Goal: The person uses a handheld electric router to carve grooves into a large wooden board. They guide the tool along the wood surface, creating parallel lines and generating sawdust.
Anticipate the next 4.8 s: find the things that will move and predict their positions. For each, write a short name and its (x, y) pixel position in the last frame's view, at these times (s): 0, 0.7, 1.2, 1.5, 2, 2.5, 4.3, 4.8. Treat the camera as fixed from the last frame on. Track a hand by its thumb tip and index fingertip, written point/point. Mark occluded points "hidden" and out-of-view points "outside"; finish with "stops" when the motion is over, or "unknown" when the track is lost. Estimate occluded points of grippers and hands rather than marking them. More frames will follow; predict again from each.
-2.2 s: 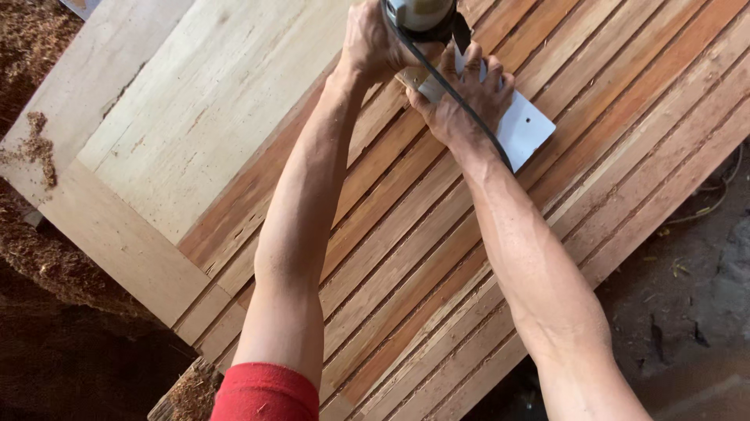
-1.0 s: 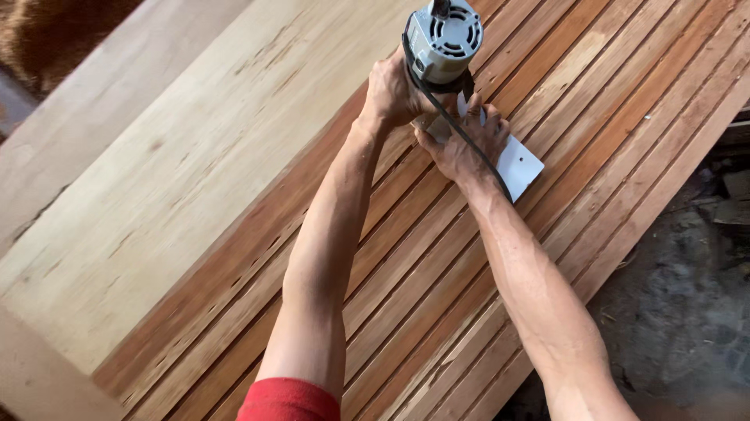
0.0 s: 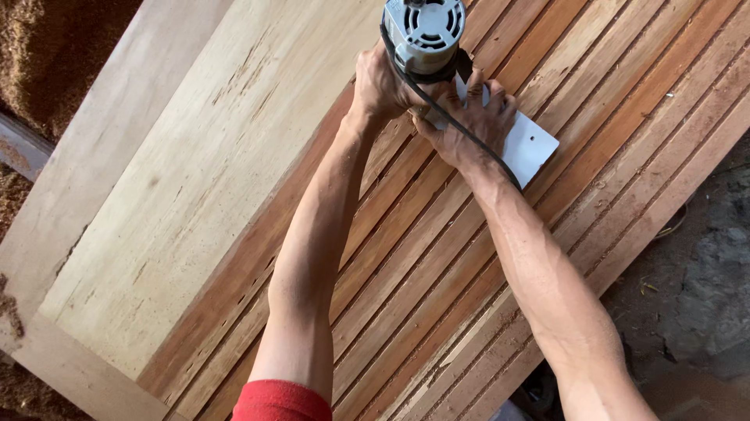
grey electric router with white guide plate: (429, 66) (456, 27) outside outside outside outside outside outside
left hand: (445, 79)/(412, 39) (475, 48)/outside (501, 10)/outside outside outside outside outside unknown
right hand: (414, 118)/(442, 73) (437, 89)/(465, 43) (458, 62)/(489, 13) (469, 44)/outside (490, 19)/outside outside outside outside

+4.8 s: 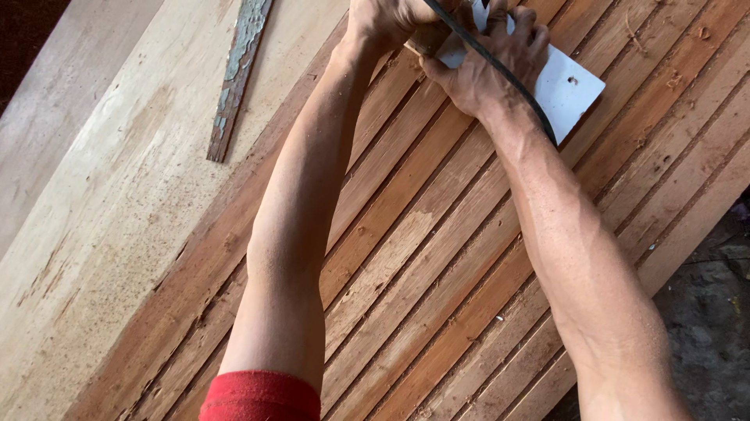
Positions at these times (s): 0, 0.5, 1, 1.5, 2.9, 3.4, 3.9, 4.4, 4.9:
grey electric router with white guide plate: (445, 9) outside outside outside outside outside outside outside outside
right hand: (421, 65)/(458, 7) (445, 39)/outside (463, 17)/outside (469, 11)/outside outside outside outside outside outside

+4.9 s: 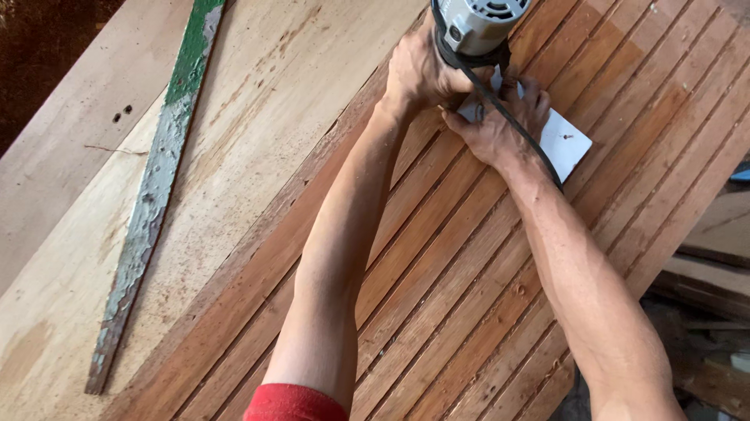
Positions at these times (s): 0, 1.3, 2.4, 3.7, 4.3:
grey electric router with white guide plate: (473, 49) outside outside outside outside
left hand: (487, 75)/(448, 7) outside outside outside outside
right hand: (445, 118)/(474, 77) (506, 43)/outside (529, 13)/outside outside outside

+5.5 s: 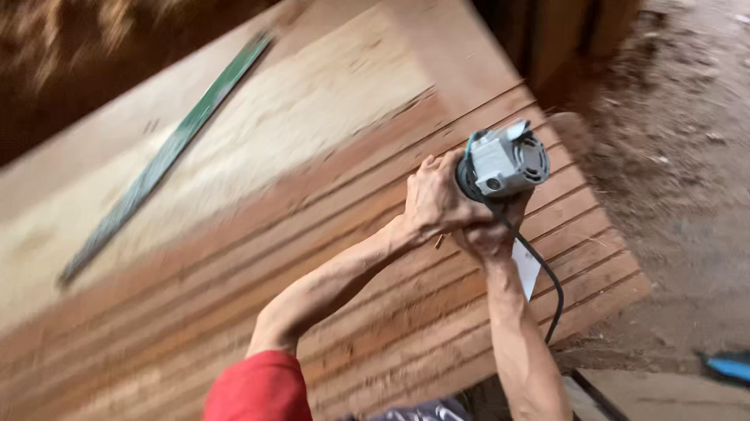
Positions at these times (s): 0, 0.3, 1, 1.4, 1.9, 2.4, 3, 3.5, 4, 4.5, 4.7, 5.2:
grey electric router with white guide plate: (490, 175) (404, 273) outside outside outside (260, 347) (340, 334) (339, 339) (337, 337) (321, 339) (295, 374) outside
left hand: (491, 213)/(466, 149) (396, 319)/(370, 262) (156, 387)/(162, 359) (75, 409)/(70, 382) (93, 397)/(74, 366) (119, 379)/(103, 364) (85, 340)/(79, 335) outside (158, 325)/(137, 304) (72, 401)/(52, 379) outside/(60, 418) outside
right hand: (530, 185)/(495, 160) (433, 273)/(410, 243) outside/(160, 406) outside/(117, 407) outside/(149, 394) (239, 349)/(265, 327) (335, 315)/(340, 299) (337, 327)/(339, 307) (337, 325)/(343, 312) (326, 324)/(328, 316) (301, 363)/(298, 351) outside

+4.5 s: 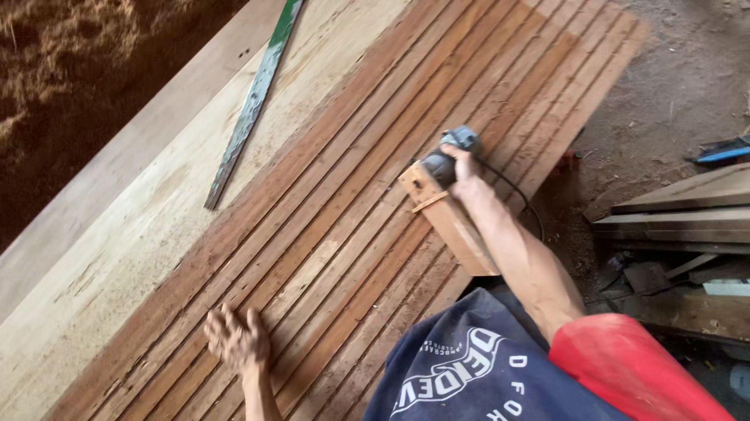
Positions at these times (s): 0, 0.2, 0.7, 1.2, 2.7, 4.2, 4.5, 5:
grey electric router with white guide plate: (441, 167) (441, 184) (516, 258) (413, 411) outside outside outside outside
left hand: (252, 309)/(223, 302) (273, 340)/(241, 338) (351, 386)/(321, 379) outside outside outside outside outside
right hand: (444, 146)/(438, 149) (446, 163)/(435, 166) (533, 244)/(540, 227) outside/(403, 402) outside outside outside outside

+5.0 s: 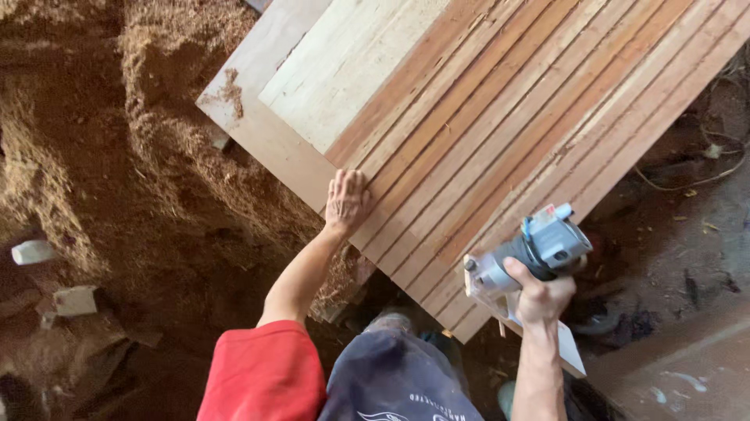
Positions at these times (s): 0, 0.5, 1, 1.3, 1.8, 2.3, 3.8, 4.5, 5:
grey electric router with white guide plate: (527, 255) (481, 215) (438, 199) (385, 193) (346, 163) (306, 169) (283, 222) stops
left hand: (364, 193)/(357, 175) (365, 194)/(360, 170) (363, 191)/(362, 171) (320, 170)/(331, 154) (336, 208)/(333, 146) (316, 198)/(324, 161) (283, 217)/(289, 198) stops
right hand: (512, 259)/(532, 238) (463, 215)/(493, 193) (416, 199)/(450, 179) (359, 197)/(392, 168) (345, 168)/(363, 143) (293, 194)/(340, 157) (324, 249)/(336, 223) stops

